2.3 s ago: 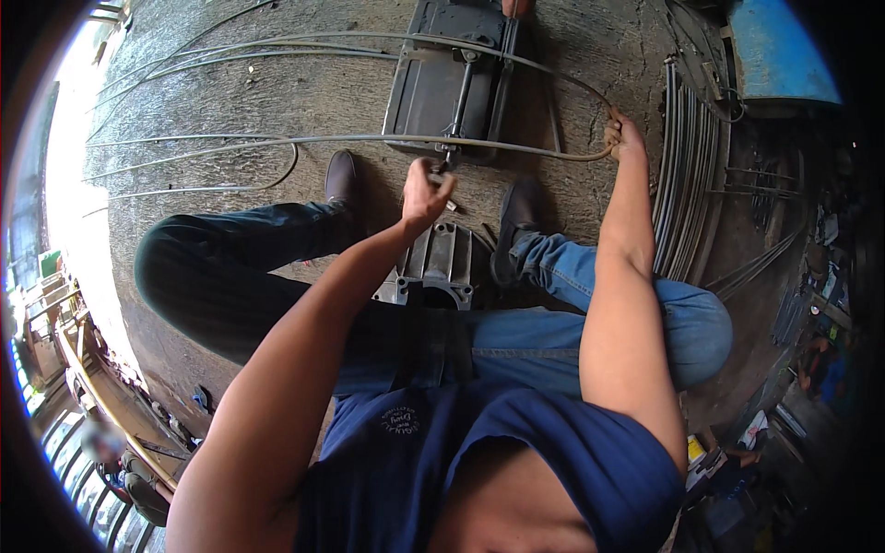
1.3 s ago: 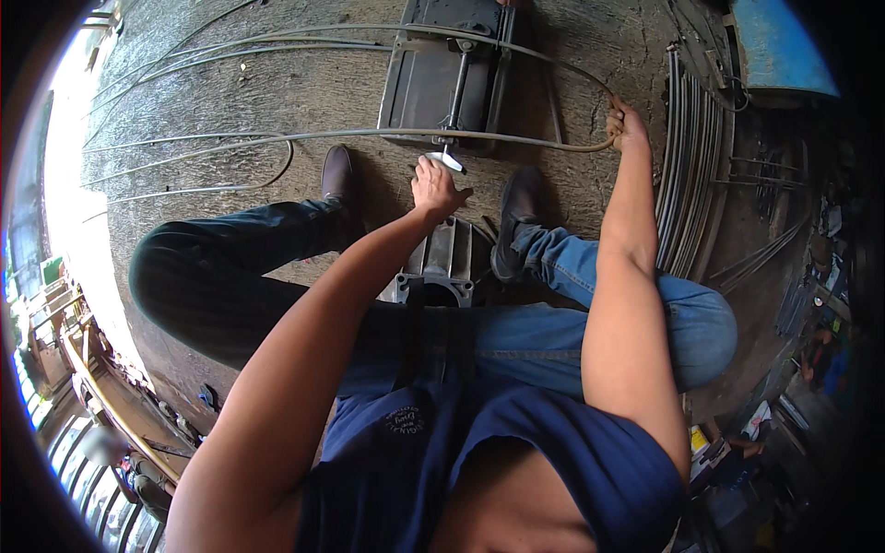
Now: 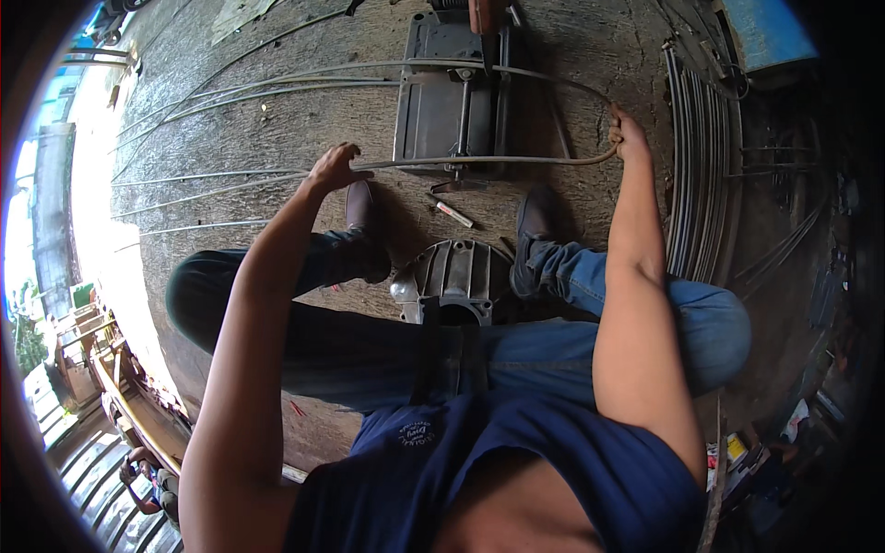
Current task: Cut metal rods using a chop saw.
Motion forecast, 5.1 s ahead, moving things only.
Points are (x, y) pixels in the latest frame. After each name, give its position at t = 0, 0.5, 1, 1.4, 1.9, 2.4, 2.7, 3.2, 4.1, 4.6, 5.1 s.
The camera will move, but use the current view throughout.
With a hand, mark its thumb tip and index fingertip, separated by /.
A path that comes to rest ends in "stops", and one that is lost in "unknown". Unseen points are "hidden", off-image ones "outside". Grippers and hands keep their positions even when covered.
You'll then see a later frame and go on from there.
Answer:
long U-bent steel rod: (422, 162) (428, 162) (443, 155) (456, 160) (496, 162) (487, 157) (474, 170) (505, 184) (521, 207) (528, 207) (553, 232)
left hand: (371, 172)/(359, 153) (354, 173)/(343, 173) (371, 170)/(367, 167) (412, 168)/(398, 162) (412, 169)/(396, 165) (379, 166)/(364, 155) (347, 174)/(335, 182) (462, 189)/(448, 188) (359, 206)/(350, 208) (355, 210)/(343, 213) (468, 230)/(455, 231)
right hand: (616, 103)/(612, 111) (623, 139)/(600, 146) (669, 146)/(655, 150) (691, 166)/(681, 168) (529, 128)/(539, 138) (514, 163)/(532, 166) (519, 171)/(542, 176) (653, 207)/(668, 207) (642, 223)/(647, 218) (592, 214)/(614, 218) (688, 241)/(701, 244)

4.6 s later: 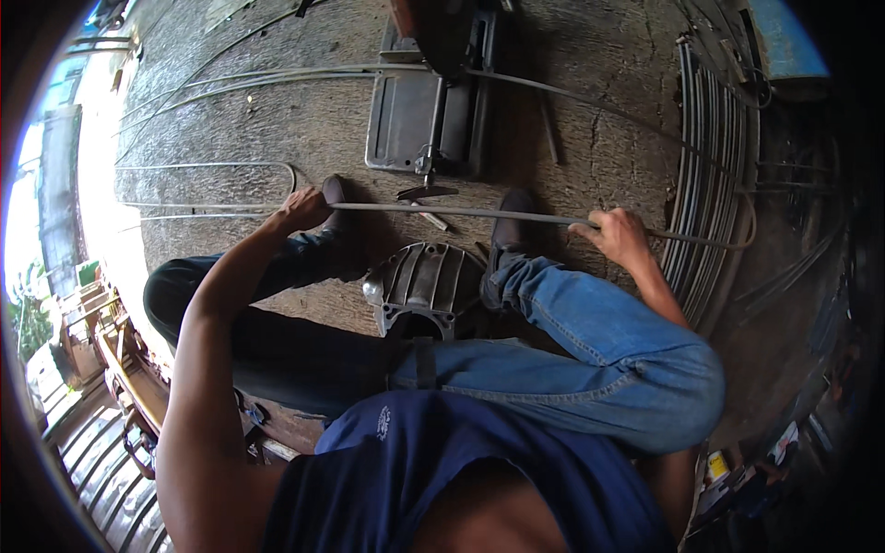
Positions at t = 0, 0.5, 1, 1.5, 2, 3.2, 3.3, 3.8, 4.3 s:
long U-bent steel rod: (505, 214) (531, 242) (552, 235) (494, 221) (495, 228) (506, 240) stops
left hand: (330, 208)/(319, 210) (438, 236)/(426, 234) (450, 226)/(440, 222) (327, 196)/(328, 174) (330, 224)/(325, 215) (420, 233)/(412, 234) (414, 231)/(410, 229) (375, 229)/(364, 226) (387, 226)/(374, 223)
right hand: (573, 228)/(600, 233) (684, 262)/(699, 268) (580, 256)/(608, 254) (583, 245)/(606, 244) (582, 250)/(614, 253) (569, 256)/(595, 264) (564, 258)/(591, 260) (570, 257)/(595, 251) (573, 255)/(595, 250)

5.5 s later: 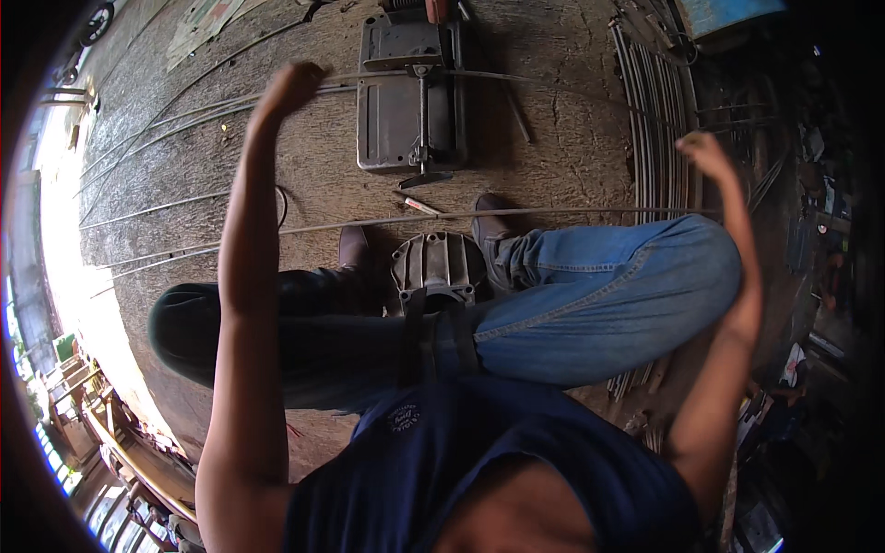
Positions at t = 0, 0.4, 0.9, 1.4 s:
red chop saw head with handle: (436, 10) (436, 10) (426, 33) (441, 44)
left hand: (333, 73)/(323, 76) outside outside (373, 29)/(337, 12)
right hand: (674, 140)/(677, 146) outside (478, 158)/(476, 159) (470, 153)/(466, 159)

